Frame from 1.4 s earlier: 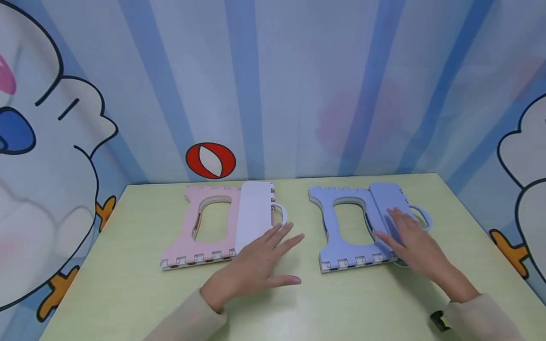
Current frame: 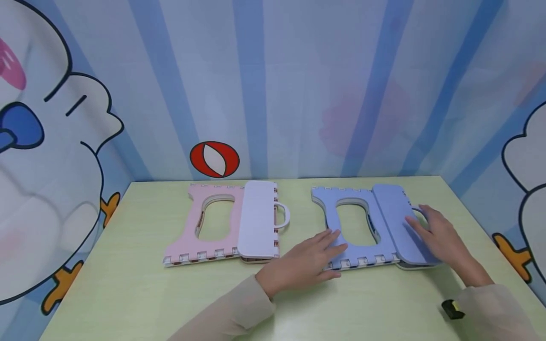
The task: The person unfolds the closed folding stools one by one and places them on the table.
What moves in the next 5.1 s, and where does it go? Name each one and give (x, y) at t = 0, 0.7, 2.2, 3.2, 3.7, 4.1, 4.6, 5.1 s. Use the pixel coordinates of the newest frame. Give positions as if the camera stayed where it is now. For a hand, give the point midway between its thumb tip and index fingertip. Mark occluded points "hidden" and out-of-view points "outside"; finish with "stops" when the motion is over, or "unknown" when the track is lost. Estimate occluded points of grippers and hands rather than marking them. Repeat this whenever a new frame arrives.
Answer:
blue folding stool: (376, 227) (376, 227) (378, 226) (379, 224) (379, 222) (379, 220) (379, 217) (378, 213)
right hand: (402, 207) (410, 208) (416, 215) (416, 211) (417, 207) (418, 203) (421, 194) (420, 187)

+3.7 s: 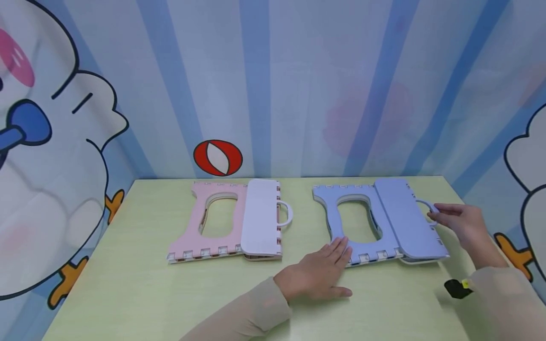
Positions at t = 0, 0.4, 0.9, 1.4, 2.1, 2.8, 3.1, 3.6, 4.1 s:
blue folding stool: (381, 222) (382, 220) (381, 216) (381, 212) (379, 209) (378, 206) (377, 204) (375, 202) (373, 199)
right hand: (419, 206) (420, 202) (423, 194) (422, 187) (421, 182) (419, 177) (419, 175) (417, 172) (410, 165)

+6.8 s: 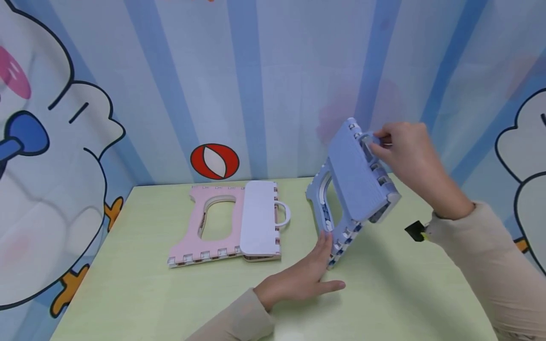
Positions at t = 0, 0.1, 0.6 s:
right hand: (363, 144) (361, 144) (351, 144)

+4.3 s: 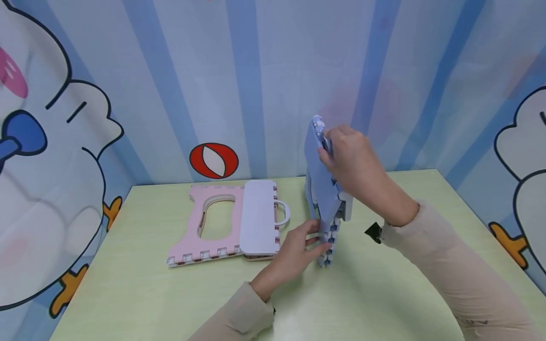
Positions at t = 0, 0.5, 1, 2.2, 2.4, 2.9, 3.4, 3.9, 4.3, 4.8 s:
right hand: (317, 146) (326, 135) (348, 160) (323, 220) (323, 221) (323, 222) (326, 221) (330, 222) (333, 222) (336, 223)

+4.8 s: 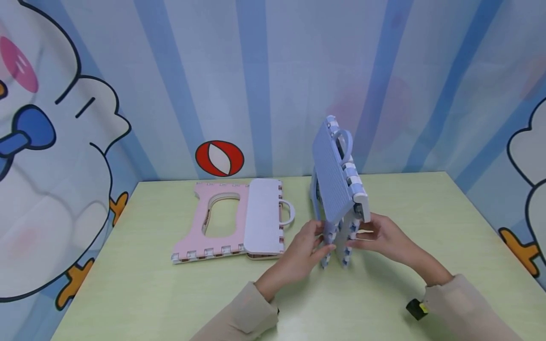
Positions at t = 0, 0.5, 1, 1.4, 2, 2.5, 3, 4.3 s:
right hand: (341, 224) (344, 225) (346, 224) (348, 224) (351, 225) (353, 225) (356, 225) (358, 225)

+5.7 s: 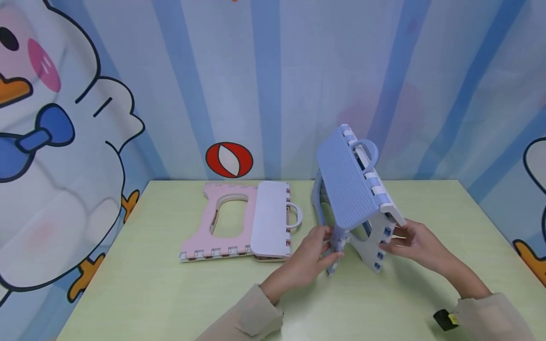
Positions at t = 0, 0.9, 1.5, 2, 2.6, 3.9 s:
right hand: (371, 231) (374, 231) (376, 231) (377, 230) (379, 230) (383, 232)

